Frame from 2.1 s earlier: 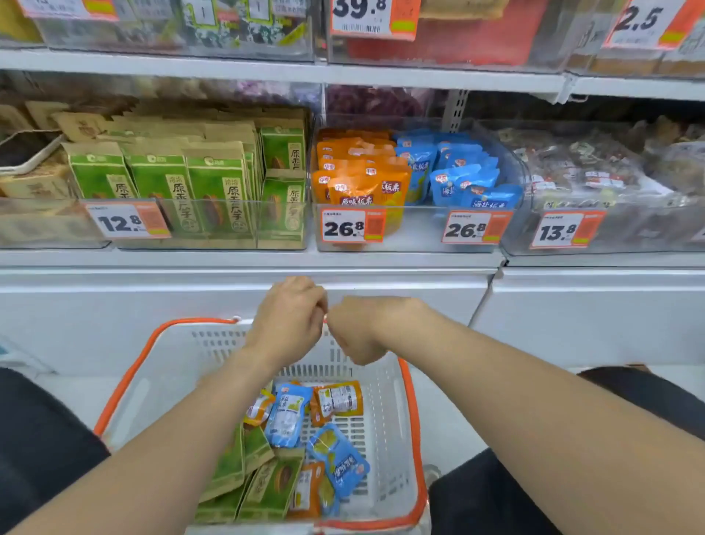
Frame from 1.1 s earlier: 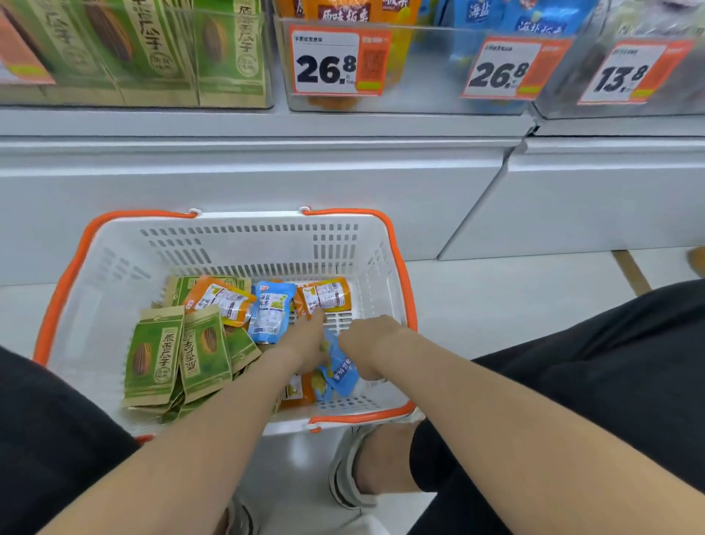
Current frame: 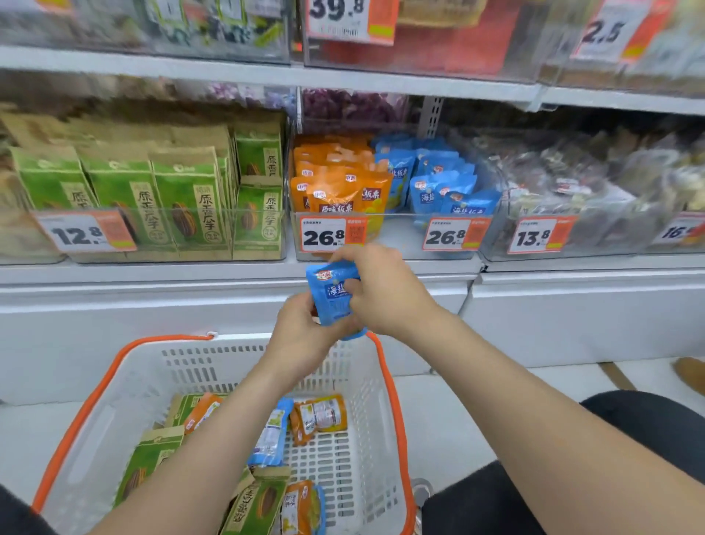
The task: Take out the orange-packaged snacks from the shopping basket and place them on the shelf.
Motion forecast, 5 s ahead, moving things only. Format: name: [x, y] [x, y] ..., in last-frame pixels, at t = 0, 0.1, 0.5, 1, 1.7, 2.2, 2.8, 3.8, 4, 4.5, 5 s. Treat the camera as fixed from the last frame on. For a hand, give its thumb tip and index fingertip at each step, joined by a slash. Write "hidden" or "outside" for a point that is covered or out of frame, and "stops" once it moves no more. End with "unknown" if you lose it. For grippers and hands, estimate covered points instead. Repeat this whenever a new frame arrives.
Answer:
blue snack pouch: [334, 296] [343, 257] [402, 150] [425, 139] [414, 159] [412, 168] hidden [396, 181] stops
blue snack pouch: [272, 434] [272, 434] [272, 434] [272, 434] [272, 434] [272, 434] [272, 434] [272, 434] [272, 434] [272, 434] [266, 405]
left hand: [361, 319]/[353, 303] [370, 283]/[355, 258] [408, 163]/[386, 132] [413, 154]/[405, 133] [412, 155]/[401, 137] [388, 181]/[394, 162] [390, 187]/[394, 149] [306, 334]/[306, 332] [280, 388]/[282, 393] [271, 459]/[296, 429] [269, 433]/[274, 407]
right hand: [357, 285]/[330, 263] [367, 247]/[341, 221] [421, 146]/[400, 136] [416, 189]/[439, 164] [437, 173]/[451, 161] [448, 158]/[457, 184] [416, 197]/[444, 174] [339, 385]/[324, 378] [336, 433]/[329, 427] [328, 420]/[324, 421] [319, 407]/[317, 405]

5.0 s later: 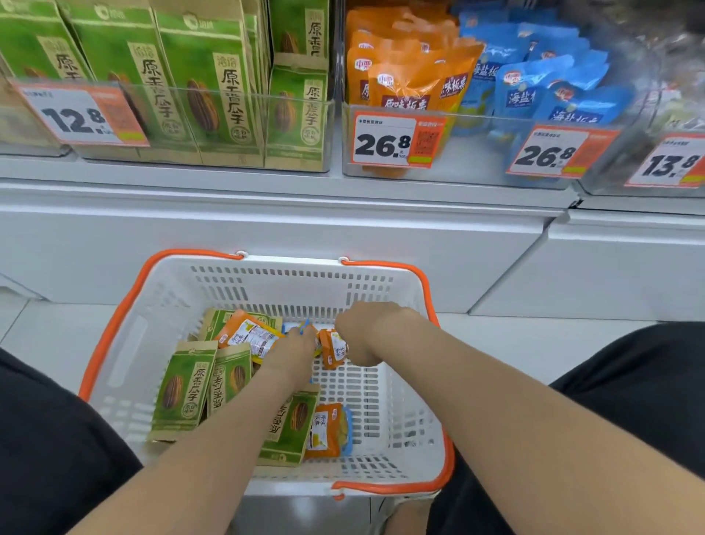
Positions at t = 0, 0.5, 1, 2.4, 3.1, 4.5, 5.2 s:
blue snack pouch: [297, 329] [372, 270] [481, 67] [478, 134] [495, 88] stops
green sunflower seed packet: [290, 427] [290, 427] [290, 427] [290, 427] [290, 427] [329, 247] outside
left hand: [300, 357]/[305, 332] [381, 279]/[372, 250] [425, 164]/[428, 120] [432, 92]/[430, 44] [283, 383]/[285, 387] [324, 216]/[342, 230] [273, 84]/outside
right hand: [359, 344]/[355, 341] [391, 251]/[386, 228] [558, 9]/outside [503, 57]/[486, 38] [351, 359]/[344, 367] [339, 193]/[338, 186] outside

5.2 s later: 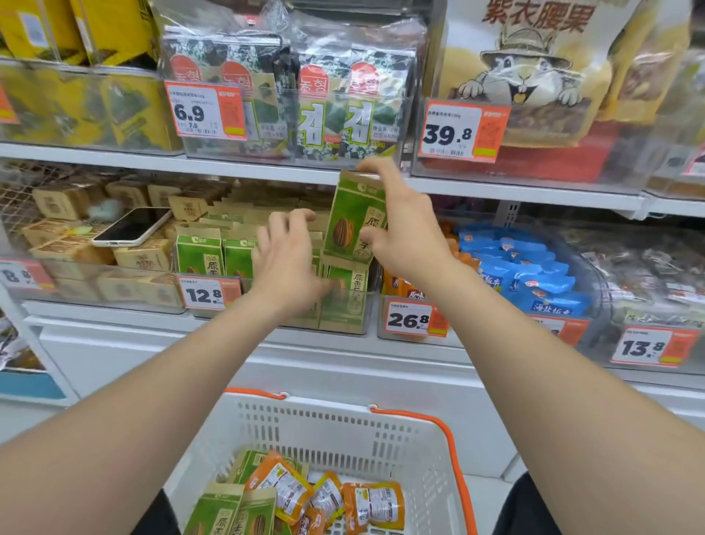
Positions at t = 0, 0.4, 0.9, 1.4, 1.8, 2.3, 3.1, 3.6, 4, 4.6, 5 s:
green sunflower seed packet: [355, 218] [344, 271] [347, 266] [341, 273] [341, 272] hidden hidden hidden hidden hidden hidden
green sunflower seed packet: [345, 292] [345, 292] [345, 292] [345, 292] [345, 292] [343, 304] [341, 290] [341, 261] [343, 263] [329, 256] [345, 279]
left hand: [337, 284]/[311, 218] [316, 281]/[306, 244] [303, 277]/[304, 248] [307, 277]/[305, 250] [307, 277]/[306, 249] [302, 277]/[305, 247] [300, 272]/[305, 243] [299, 272]/[306, 238] [295, 276]/[314, 227] [288, 265]/[290, 245] [271, 391]/[272, 381]
right hand: [368, 234]/[360, 176] [354, 270]/[345, 239] [358, 267]/[355, 239] [363, 279]/[349, 243] [346, 282]/[348, 239] [339, 293]/[341, 246] [351, 280]/[338, 219] [343, 260]/[362, 196] [339, 257]/[361, 208] [340, 245]/[346, 226] [309, 386]/[317, 394]

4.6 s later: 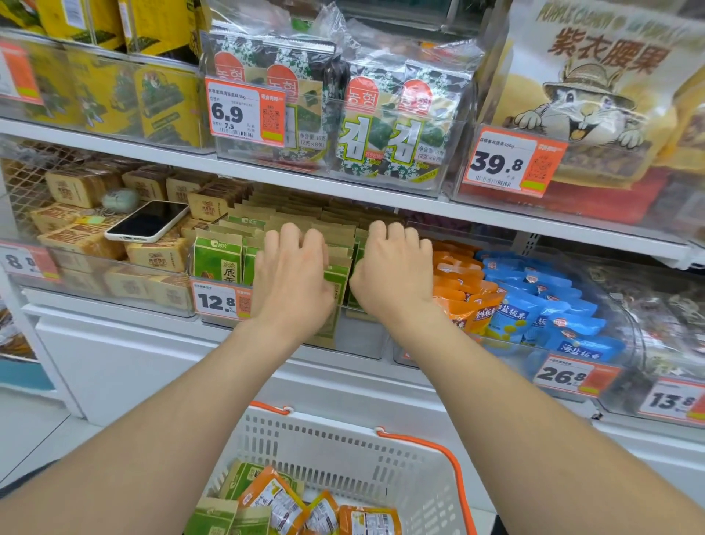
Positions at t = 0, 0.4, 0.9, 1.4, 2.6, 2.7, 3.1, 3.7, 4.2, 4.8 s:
green sunflower seed packet: hidden outside outside outside [398, 291] [412, 270] [378, 282] [364, 282] [369, 324] [369, 324]
green sunflower seed packet: [209, 518] [209, 518] [209, 518] [209, 518] [209, 518] [209, 518] [209, 518] [209, 518] [209, 518] outside
green sunflower seed packet: [358, 276] [379, 305] [379, 305] [379, 305] [379, 305] [379, 305] hidden hidden hidden hidden
left hand: [313, 281]/[318, 261] [281, 411]/[283, 400] outside outside [333, 314]/[351, 312] [335, 315]/[340, 299] [341, 315]/[344, 291] [333, 329]/[343, 301] [276, 407]/[264, 406] outside/[206, 523]
right hand: [368, 264]/[376, 244] [327, 414]/[337, 425] outside outside [390, 279]/[396, 236] [405, 262]/[413, 227] [390, 273]/[385, 249] [384, 291]/[393, 244] [327, 376]/[332, 373] [301, 532]/outside

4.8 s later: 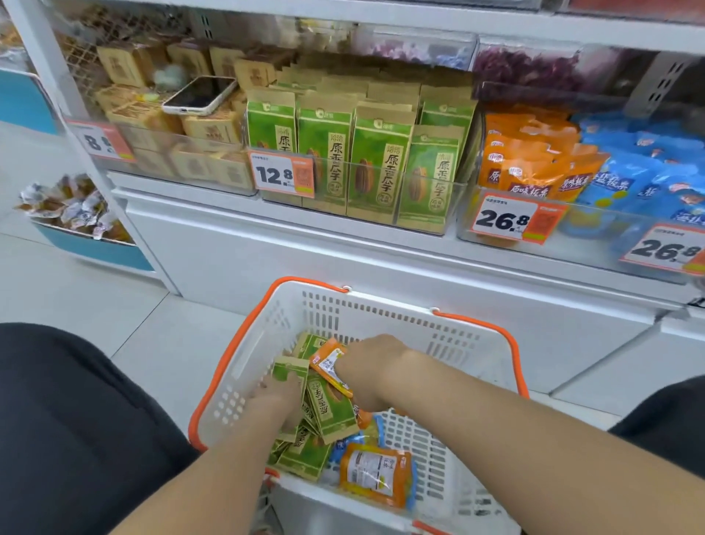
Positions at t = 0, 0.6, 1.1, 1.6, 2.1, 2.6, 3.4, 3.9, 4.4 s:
green sunflower seed packet: [286, 388] [305, 374] [363, 301] [400, 241] [448, 158] [465, 93] [434, 167] [430, 158] [440, 156]
left hand: [279, 412]/[284, 371] [311, 376]/[299, 379] [362, 302]/[361, 291] [381, 226]/[376, 234] [422, 136]/[433, 135] [394, 136]/[409, 113] [382, 124]/[391, 109] [383, 131]/[380, 103] [358, 210]/[339, 219]
right hand: [364, 375]/[363, 379] [366, 364]/[363, 366] [386, 288]/[382, 260] [400, 207]/[409, 185] [441, 112]/[470, 79] [465, 88]/[482, 26] [439, 172]/[436, 144] [438, 148]/[469, 82] [418, 199]/[403, 190]

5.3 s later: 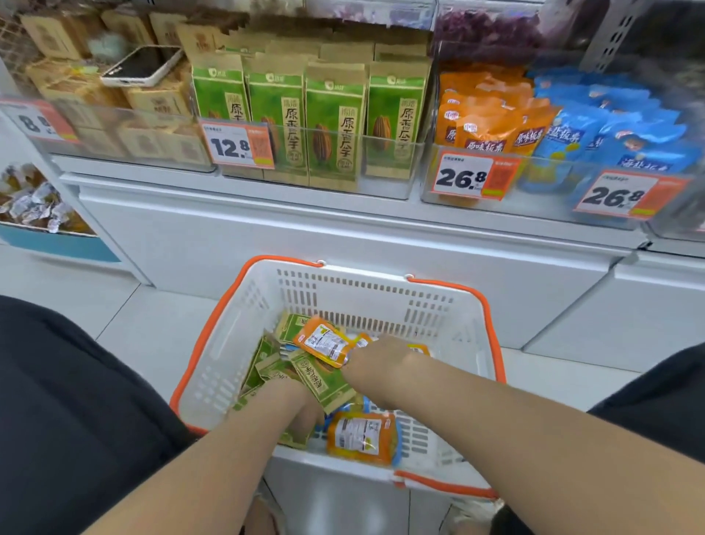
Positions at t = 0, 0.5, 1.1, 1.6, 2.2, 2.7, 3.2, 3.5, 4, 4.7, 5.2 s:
green sunflower seed packet: hidden [301, 389] [348, 303] [379, 209] [434, 45] [391, 122] [384, 128] [393, 122] stops
left hand: [295, 421]/[311, 420] [328, 420]/[337, 385] [343, 294]/[350, 297] [351, 192]/[371, 205] [354, 143]/[358, 123] [358, 197]/[361, 128] [360, 202]/[367, 131] [322, 233]/[327, 200] [279, 360]/[278, 345] [270, 386]/[287, 362] [289, 421]/[306, 380]
right hand: [379, 378]/[364, 377] [381, 360]/[373, 361] [367, 336]/[370, 299] [367, 197]/[402, 158] [448, 44]/outside [414, 106]/[408, 64] [401, 120]/[419, 67] [366, 180]/[361, 170] [353, 335]/[355, 332] [353, 332]/[354, 335] [352, 342]/[350, 338]

